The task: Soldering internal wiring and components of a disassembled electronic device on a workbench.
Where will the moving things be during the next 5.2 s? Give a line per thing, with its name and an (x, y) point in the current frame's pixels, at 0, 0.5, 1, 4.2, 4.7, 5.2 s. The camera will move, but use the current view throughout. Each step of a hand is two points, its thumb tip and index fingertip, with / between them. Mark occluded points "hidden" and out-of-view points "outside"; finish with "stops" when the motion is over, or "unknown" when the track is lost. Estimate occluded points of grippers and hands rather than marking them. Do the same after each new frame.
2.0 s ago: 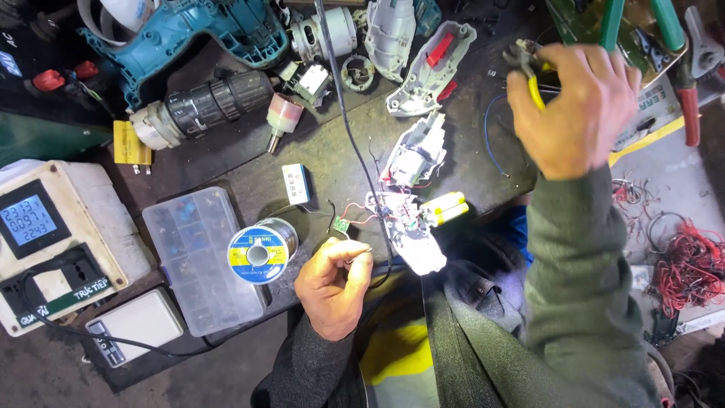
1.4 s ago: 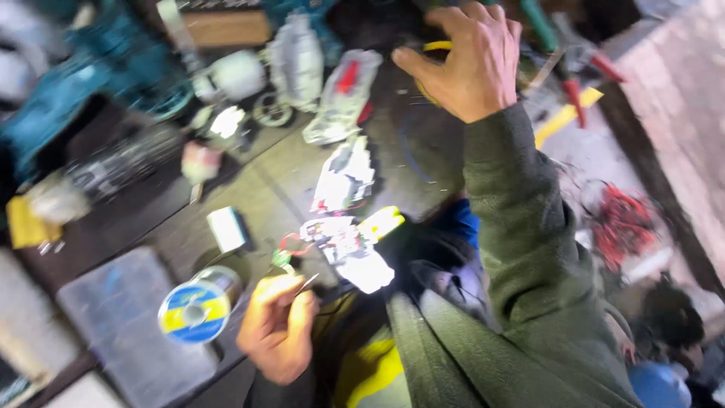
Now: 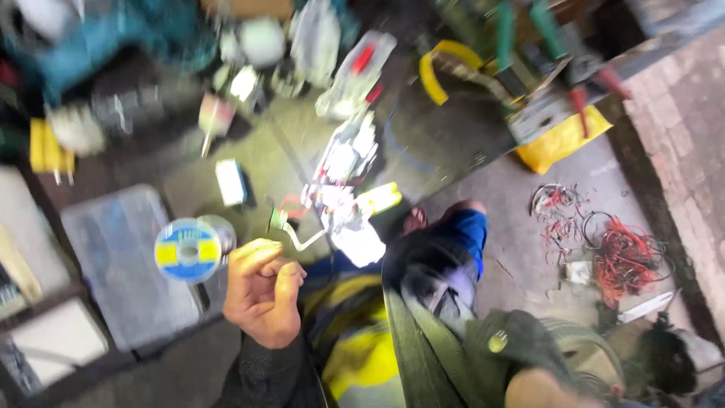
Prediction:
blue-handled soldering iron: hidden hidden hidden (418, 189) (361, 183) (382, 204)
opened white device with motor, wiring and yellow battery: (343, 202) (343, 202) (343, 202) (343, 202) (339, 181) (349, 194)
small green circuit board with red and white wires: (278, 219) (278, 219) (278, 219) (276, 187) (270, 201) (284, 218)
left hand: (288, 262)/(282, 261) (326, 403)/outside outside (289, 211)/(287, 203) (299, 216)/(293, 209) (296, 240)/(296, 237)

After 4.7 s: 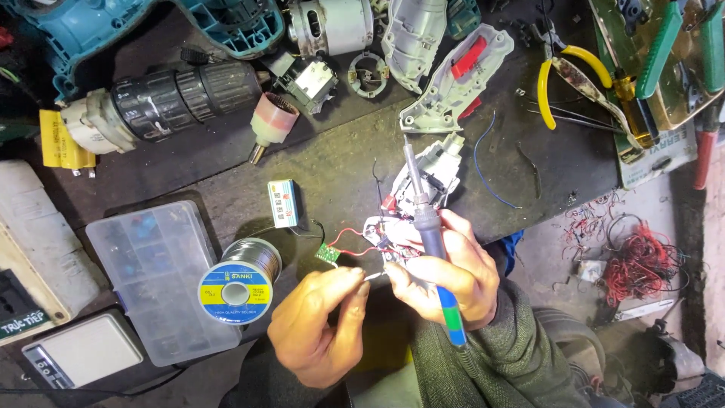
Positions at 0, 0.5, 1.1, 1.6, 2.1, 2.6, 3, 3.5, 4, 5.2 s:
blue-handled soldering iron: (434, 244) (449, 261) (469, 246) (471, 243) (446, 251) (453, 245) (437, 255) (436, 257) (530, 261) (468, 284)
small green circuit board with red and white wires: (327, 254) (339, 274) (329, 236) (330, 242) (329, 237) (335, 218) (332, 213) (329, 224) hidden (319, 227)
left hand: (360, 282)/(356, 274) (355, 308)/(354, 303) (359, 280)/(358, 273) (345, 297)/(326, 286) (360, 279)/(360, 271) (358, 257)/(361, 245) (361, 246)/(369, 236) (360, 246)/(363, 238) (359, 241)/(362, 237) (355, 257)/(357, 247)
right hand: (388, 263)/(417, 263) (419, 268)/(423, 282) (418, 267)/(460, 271) (430, 268)/(464, 267) (404, 273)/(433, 275) (410, 269)/(439, 270) (401, 271)/(429, 284) (417, 289)/(432, 284) (607, 314)/(539, 257) (411, 281)/(438, 270)

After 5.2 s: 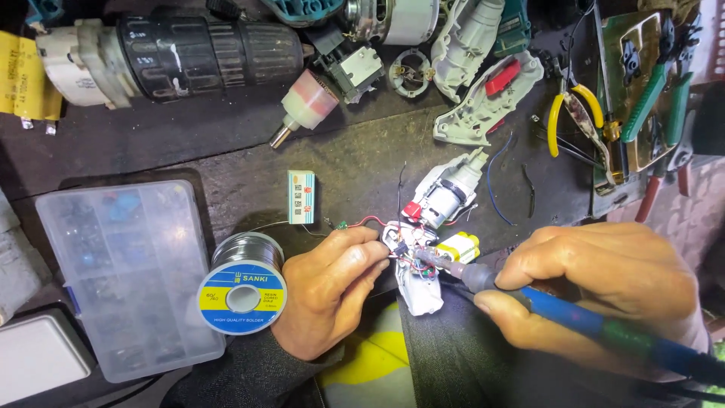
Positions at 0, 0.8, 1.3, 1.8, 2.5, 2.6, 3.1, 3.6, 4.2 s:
blue-handled soldering iron: (538, 301) (510, 291) (509, 289) (509, 279) (518, 277) (517, 275) stops
left hand: (384, 262)/(388, 252) (375, 248)/(377, 247) (375, 247)/(376, 247) (377, 245)/(376, 244) stops
right hand: (468, 294)/(503, 285) (442, 296)/(465, 273) (445, 294)/(463, 274) (447, 279)/(472, 266) (444, 269)/(487, 266) (445, 269)/(487, 266) (446, 273)/(485, 259) (443, 266)/(479, 259) (447, 268)/(479, 257)

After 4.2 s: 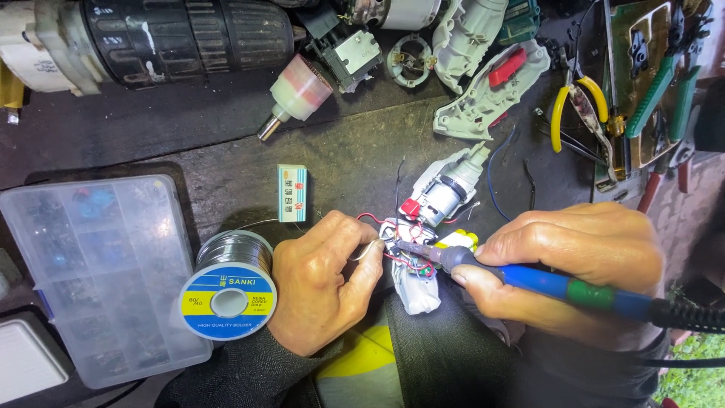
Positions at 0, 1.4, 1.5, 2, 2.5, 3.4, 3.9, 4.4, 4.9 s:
blue-handled soldering iron: (523, 278) (526, 277) (524, 277) (523, 275) (521, 274) (520, 274) (525, 275) (590, 273) (565, 224)
left hand: (375, 243)/(375, 246) (377, 244)/(376, 244) (377, 243)/(376, 244) (378, 244)/(377, 245) (378, 244)/(377, 244) (380, 244)/(380, 245) (382, 244)/(379, 245) (385, 242)/(384, 246) (391, 237)/(389, 239)
right hand: (449, 274)/(483, 263) (452, 277)/(483, 262) (449, 277)/(482, 264) (447, 273)/(481, 263) (446, 270)/(478, 262) (445, 266)/(476, 263) (452, 270)/(481, 264) (614, 301)/(614, 289) (589, 278)/(576, 238)

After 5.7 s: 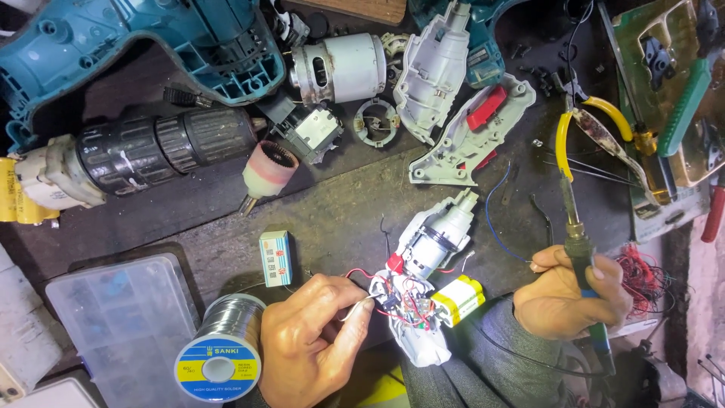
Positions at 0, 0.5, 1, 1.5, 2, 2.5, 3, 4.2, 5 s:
blue-handled soldering iron: (582, 263) (582, 266) (582, 260) (583, 260) (599, 268) (487, 352) (440, 334) (592, 339) (517, 348)
opened white device with motor, wiring and yellow battery: (408, 295) (408, 295) (408, 295) (408, 295) (408, 295) (408, 297) (407, 292) (416, 307) (418, 311)
left hand: (366, 302)/(367, 304) (366, 302)/(367, 304) (366, 302)/(366, 304) (365, 302)/(365, 306) (365, 304)/(364, 306) (367, 305)/(367, 307) (367, 305)/(365, 308) (350, 353)/(333, 340) (355, 326)/(351, 331)
right hand: (612, 314)/(596, 278) (613, 311)/(598, 276) (613, 303)/(591, 270) (613, 309)/(593, 276) (627, 345)/(614, 282) (435, 342)/(466, 383) (419, 338)/(410, 369) (528, 351)/(581, 369) (450, 350)/(514, 383)

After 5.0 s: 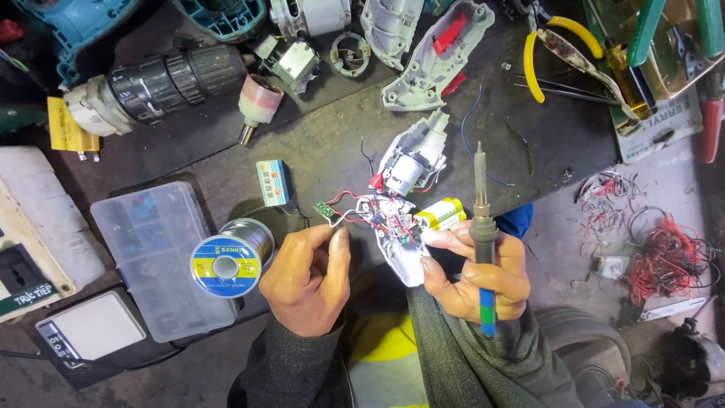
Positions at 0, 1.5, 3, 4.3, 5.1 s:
blue-handled soldering iron: (484, 244) (456, 259) (513, 224) (464, 217) (467, 219)
small green circuit board with red and white wires: (324, 210) (326, 210) (341, 237) (354, 259) (343, 242)
left hand: (337, 232)/(334, 236) (358, 230)/(360, 220) (361, 251)/(361, 250) (380, 277)/(377, 274) (370, 268)/(370, 265)
right hand: (427, 257)/(478, 269) (410, 261)/(439, 282) (452, 236)/(501, 252) (403, 247)/(451, 241) (409, 246)/(455, 244)

